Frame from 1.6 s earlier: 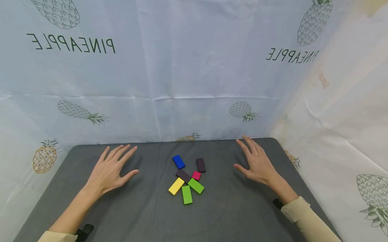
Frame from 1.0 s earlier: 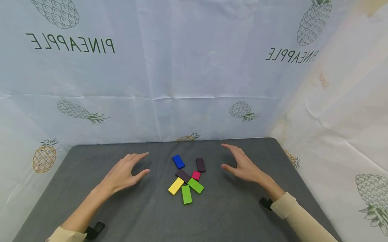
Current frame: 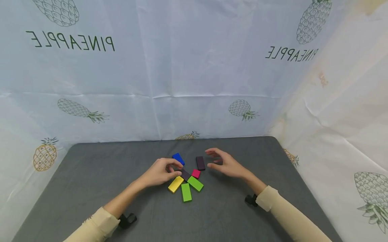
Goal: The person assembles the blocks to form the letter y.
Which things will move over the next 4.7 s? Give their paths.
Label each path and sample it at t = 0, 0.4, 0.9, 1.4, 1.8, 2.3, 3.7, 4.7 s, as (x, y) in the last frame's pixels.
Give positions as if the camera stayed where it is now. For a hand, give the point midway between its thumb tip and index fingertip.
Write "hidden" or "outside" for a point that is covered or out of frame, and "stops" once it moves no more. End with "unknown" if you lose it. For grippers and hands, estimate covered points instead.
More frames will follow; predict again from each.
small red square block: (196, 173) (196, 173) (196, 173) (197, 173) (197, 173) (204, 176) (211, 181) (211, 182)
left hand: (180, 174) (193, 175) (197, 176) (198, 175) (198, 175) (205, 178) (211, 185) (210, 185)

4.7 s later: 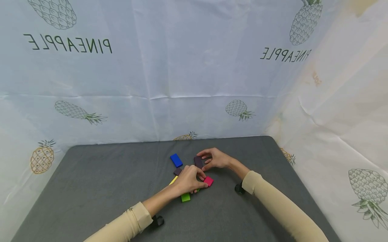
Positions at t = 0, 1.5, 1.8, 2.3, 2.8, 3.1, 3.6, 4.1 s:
dark purple rectangular block: (199, 163) (212, 169) stops
right hand: (199, 164) (213, 170) stops

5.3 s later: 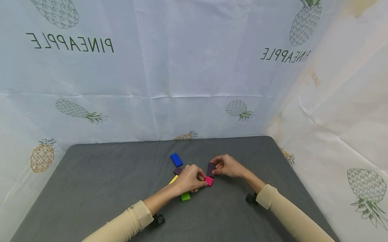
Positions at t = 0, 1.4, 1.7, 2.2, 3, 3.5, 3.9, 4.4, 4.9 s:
blue rectangular block: (176, 160) (176, 160) (176, 160) (176, 160) (176, 159) (178, 158) (182, 155) (194, 154) (200, 155)
left hand: (207, 184) (204, 183) (199, 180) (187, 167) (177, 160) (179, 159) (183, 157) (196, 156) (202, 157)
right hand: (211, 170) (193, 158) (200, 161) (206, 174) (210, 181) stops

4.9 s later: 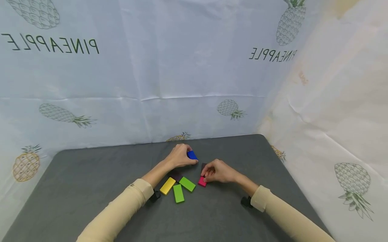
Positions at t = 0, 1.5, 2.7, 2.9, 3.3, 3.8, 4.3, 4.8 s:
blue rectangular block: (192, 156) (204, 156) stops
left hand: (194, 158) (199, 153) (204, 154) (204, 154) (205, 155) (205, 155) (204, 155) (196, 158)

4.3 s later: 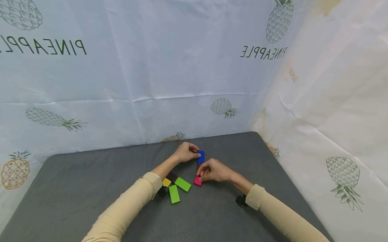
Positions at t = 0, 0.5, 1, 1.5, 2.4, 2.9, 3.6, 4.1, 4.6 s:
green rectangular block: (183, 184) (183, 184) (183, 184) (183, 184) (186, 177) (188, 176) stops
left hand: (199, 154) (191, 158) (188, 183) (186, 189) (189, 182) (191, 181) stops

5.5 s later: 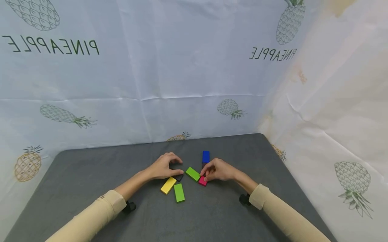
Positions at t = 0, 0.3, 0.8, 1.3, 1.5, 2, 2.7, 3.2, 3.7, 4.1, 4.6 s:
dark purple rectangular block: (178, 177) (178, 177) (174, 173) (175, 174) (175, 174) (174, 174) (179, 165) stops
left hand: (182, 170) (175, 170) (172, 174) (177, 174) (173, 173) (170, 174) (175, 165) stops

